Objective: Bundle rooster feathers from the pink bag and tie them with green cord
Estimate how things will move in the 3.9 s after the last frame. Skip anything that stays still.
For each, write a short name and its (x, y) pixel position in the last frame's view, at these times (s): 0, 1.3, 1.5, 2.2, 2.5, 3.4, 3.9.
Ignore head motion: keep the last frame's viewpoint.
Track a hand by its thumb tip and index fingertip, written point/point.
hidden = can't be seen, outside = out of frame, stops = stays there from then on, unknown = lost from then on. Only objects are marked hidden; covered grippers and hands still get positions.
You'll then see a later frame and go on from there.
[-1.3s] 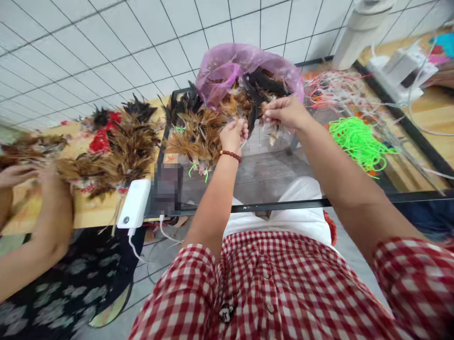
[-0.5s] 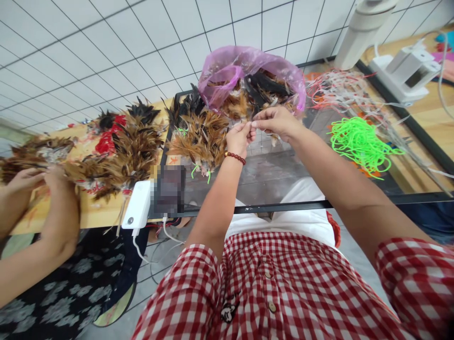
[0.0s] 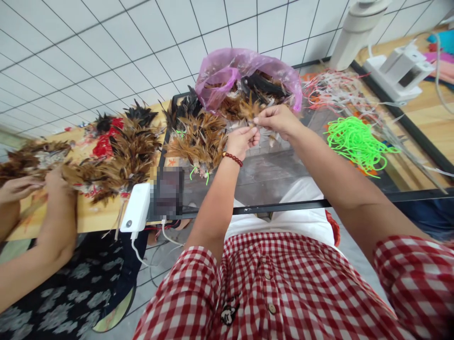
bunch of brown rooster feathers: (248, 111) (249, 113) (249, 114) (237, 110) stops
left hand: (260, 126)/(257, 129) (258, 130)/(255, 132) (259, 131)/(256, 133) (251, 121)/(248, 127) (252, 124)/(250, 129) (247, 128)/(249, 131) (248, 128)/(250, 130)
right hand: (251, 118)/(258, 120) (258, 127)/(254, 130) (258, 127)/(253, 130) (264, 128)/(268, 126) (265, 131)/(262, 133) (264, 127)/(257, 128) (258, 129)/(253, 131)

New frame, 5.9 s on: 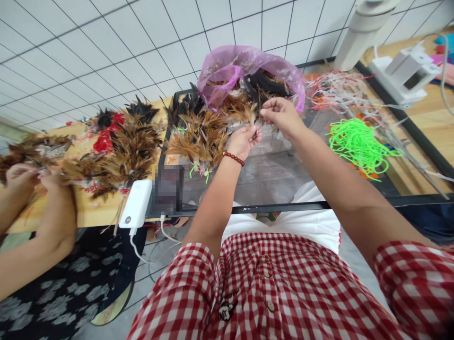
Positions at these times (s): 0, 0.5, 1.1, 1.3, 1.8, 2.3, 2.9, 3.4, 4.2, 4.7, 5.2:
single brown feather: (259, 102) (253, 112) hidden hidden hidden hidden hidden hidden hidden hidden hidden
single brown feather: hidden hidden hidden hidden hidden hidden hidden hidden hidden (272, 111) (264, 105)
left hand: (258, 126)/(259, 129) (255, 124)/(258, 127) (250, 123)/(252, 124) (249, 123)/(251, 123) (256, 125)/(258, 127) (260, 126)/(260, 129) (254, 125)/(255, 126) (254, 126)/(257, 125) (256, 123)/(257, 125) (251, 124)/(255, 122) (252, 124)/(254, 125)
right hand: (253, 111)/(260, 112) (252, 120)/(259, 118) (280, 110)/(289, 112) (281, 127)/(292, 123) (251, 122)/(262, 118) (251, 121)/(259, 117) (286, 114)/(287, 113) (252, 119)/(263, 117) (280, 105)/(282, 105) (280, 111)/(282, 111) (255, 120)/(267, 120)

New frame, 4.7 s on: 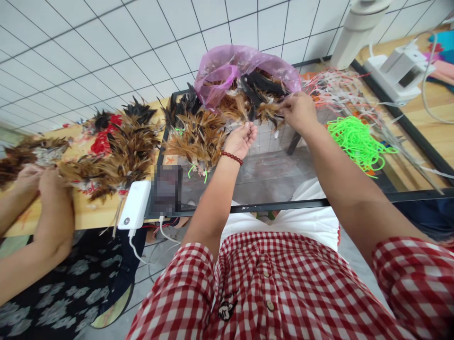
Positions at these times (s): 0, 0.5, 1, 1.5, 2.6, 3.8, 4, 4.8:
bunch of brown rooster feathers: (238, 109) (237, 109) (247, 111) (236, 107) (240, 110) (247, 112) (246, 112) (235, 108)
single brown feather: (270, 110) (261, 104) (258, 98) hidden hidden hidden hidden hidden
left hand: (248, 123)/(252, 121) (249, 123)/(251, 124) (259, 126)/(258, 130) (251, 121)/(250, 124) (253, 123)/(254, 127) (251, 130)/(253, 133) (251, 130)/(253, 134) (246, 123)/(247, 126)
right hand: (277, 110)/(279, 110) (253, 119)/(264, 119) (255, 112)/(262, 113) (281, 120)/(278, 120) (248, 116)/(257, 113) (256, 127)/(252, 126) (261, 120)/(257, 120) (262, 123)/(258, 125)

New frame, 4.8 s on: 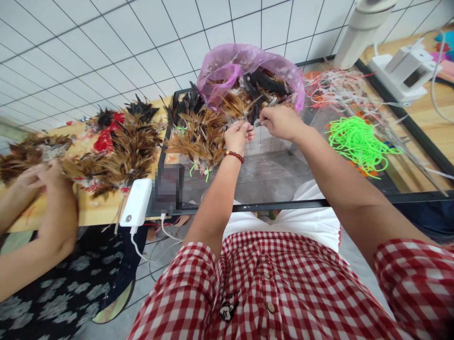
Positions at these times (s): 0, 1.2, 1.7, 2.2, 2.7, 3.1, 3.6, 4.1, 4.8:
left hand: (248, 122)/(250, 125) (251, 117)/(252, 121) (250, 118)/(251, 122) (254, 120)/(254, 126) (253, 119)/(252, 123) (253, 118)/(252, 122) (257, 120)/(256, 125) (252, 122)/(253, 125) (255, 123)/(256, 123)
right hand: (265, 123)/(261, 124) (263, 114)/(265, 104) (270, 113)/(272, 115) (251, 121)/(258, 118) (251, 135)/(257, 131) (252, 139)/(255, 135) (249, 120)/(259, 119) (274, 133)/(279, 127) (252, 121)/(261, 118)

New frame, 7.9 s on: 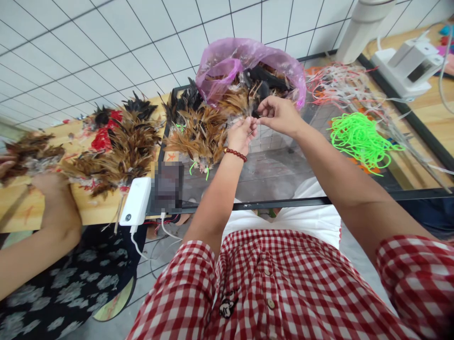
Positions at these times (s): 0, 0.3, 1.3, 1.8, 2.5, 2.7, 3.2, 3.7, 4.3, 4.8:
bunch of brown rooster feathers: (237, 104) (241, 103) (227, 105) (231, 105) (232, 106) (235, 104) (242, 106) stops
left hand: (250, 111)/(251, 116) (253, 112)/(253, 117) (232, 107)/(236, 110) (238, 111)/(241, 114) (238, 109)/(241, 113) (243, 109)/(246, 113) (254, 118)/(254, 121) (254, 120)/(256, 124) (254, 119)/(256, 122) (257, 120)/(258, 120)
right hand: (253, 123)/(255, 113) (261, 123)/(257, 115) (281, 101)/(286, 105) (276, 129)/(283, 125) (274, 112)/(274, 113) (265, 104)/(273, 108) (252, 115)/(255, 114) (271, 114)/(274, 110) (257, 117)/(264, 116) (257, 114)/(258, 115)

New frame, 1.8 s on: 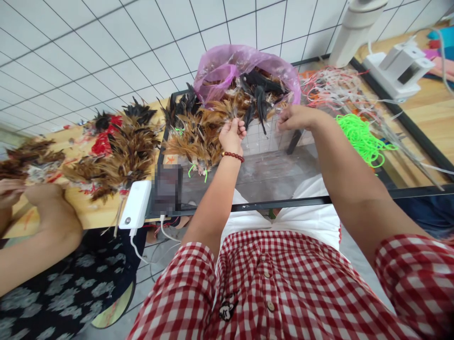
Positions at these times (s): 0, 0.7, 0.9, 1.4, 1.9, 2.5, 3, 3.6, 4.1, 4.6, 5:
bunch of brown rooster feathers: (228, 109) (228, 109) (232, 107) (238, 110) (238, 108) (238, 109) (241, 110) (231, 108) stops
long black feather: hidden hidden hidden hidden hidden hidden hidden (261, 101) (258, 100) (265, 115) (279, 143)
left hand: (235, 114)/(238, 117) (234, 112)/(238, 116) (240, 113)/(243, 116) (251, 120)/(251, 123) (251, 123)/(253, 127) (250, 122)/(253, 124) (253, 123)/(254, 123) (239, 119)/(241, 115) stops
right hand: (272, 131)/(279, 127) (270, 114)/(270, 116) (261, 108)/(269, 111) (249, 118)/(251, 117) (267, 117)/(270, 113) (253, 120)/(260, 119) (254, 117)/(254, 118) (264, 122)/(258, 120) (262, 112)/(260, 107) (266, 118)/(270, 111) (269, 136)/(271, 128)

